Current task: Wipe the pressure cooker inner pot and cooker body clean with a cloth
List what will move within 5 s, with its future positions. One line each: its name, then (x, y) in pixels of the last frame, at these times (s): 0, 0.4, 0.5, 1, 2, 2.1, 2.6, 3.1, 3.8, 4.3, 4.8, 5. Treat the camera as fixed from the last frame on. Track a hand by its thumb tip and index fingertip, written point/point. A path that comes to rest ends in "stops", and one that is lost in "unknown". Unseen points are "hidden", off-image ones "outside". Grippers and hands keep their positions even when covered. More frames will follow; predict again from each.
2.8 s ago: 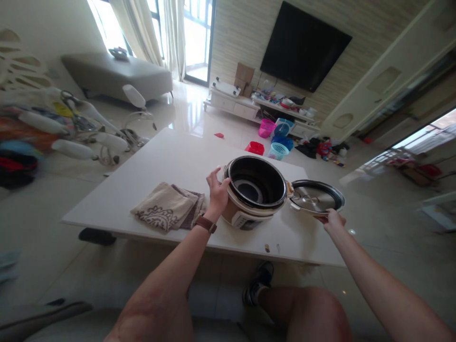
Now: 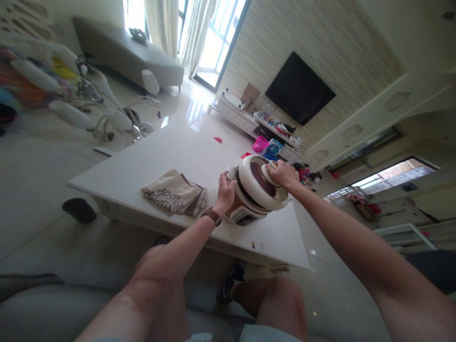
pressure cooker lid: (264, 182) (261, 183) (260, 184) stops
right hand: (267, 165)/(275, 167) (263, 168)/(272, 169) (262, 168)/(272, 170) (259, 168)/(268, 169) (258, 171)/(264, 171) (258, 171)/(263, 171) (258, 170)/(264, 170) (258, 168)/(264, 170) (258, 170)/(262, 172) (258, 174)/(262, 173) (258, 174)/(263, 172) (258, 172)/(264, 169)

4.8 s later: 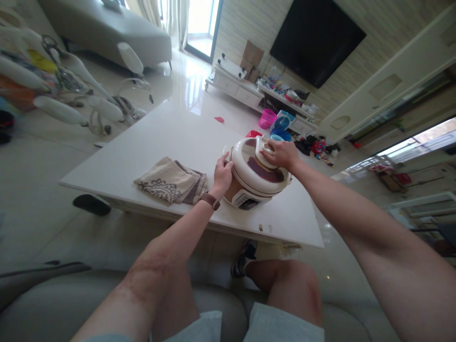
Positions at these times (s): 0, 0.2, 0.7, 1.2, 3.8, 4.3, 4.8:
beige patterned cloth: (171, 181) (171, 181) (171, 181) (171, 181) (171, 181) (171, 181) (192, 178)
pressure cooker lid: (260, 164) (261, 162) (259, 154) (262, 151) stops
pressure cooker body: (250, 190) (251, 186) (250, 178) stops
left hand: (231, 162)/(229, 151) (233, 163)/(229, 149) (235, 169)/(235, 155) (159, 181)/(136, 181) unknown
right hand: (261, 152)/(268, 148) (262, 148)/(269, 145) (260, 138)/(264, 131) (260, 202)/(258, 202) unknown

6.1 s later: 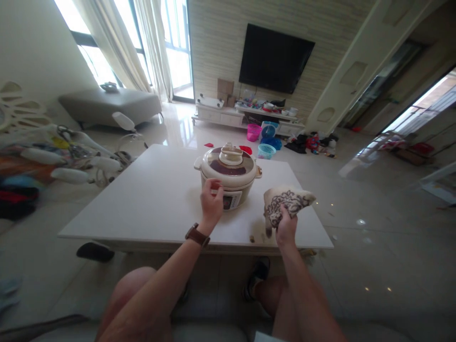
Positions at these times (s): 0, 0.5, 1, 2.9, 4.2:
beige patterned cloth: (285, 204) (249, 165) (248, 168) (235, 193) (230, 209)
left hand: (223, 189)/(223, 184) (207, 183)/(203, 176) (206, 185)/(203, 176) unknown
right hand: (279, 205)/(279, 202) (245, 176)/(251, 163) (242, 184)/(250, 170) (219, 212)/(229, 201) (232, 207)/(228, 208)

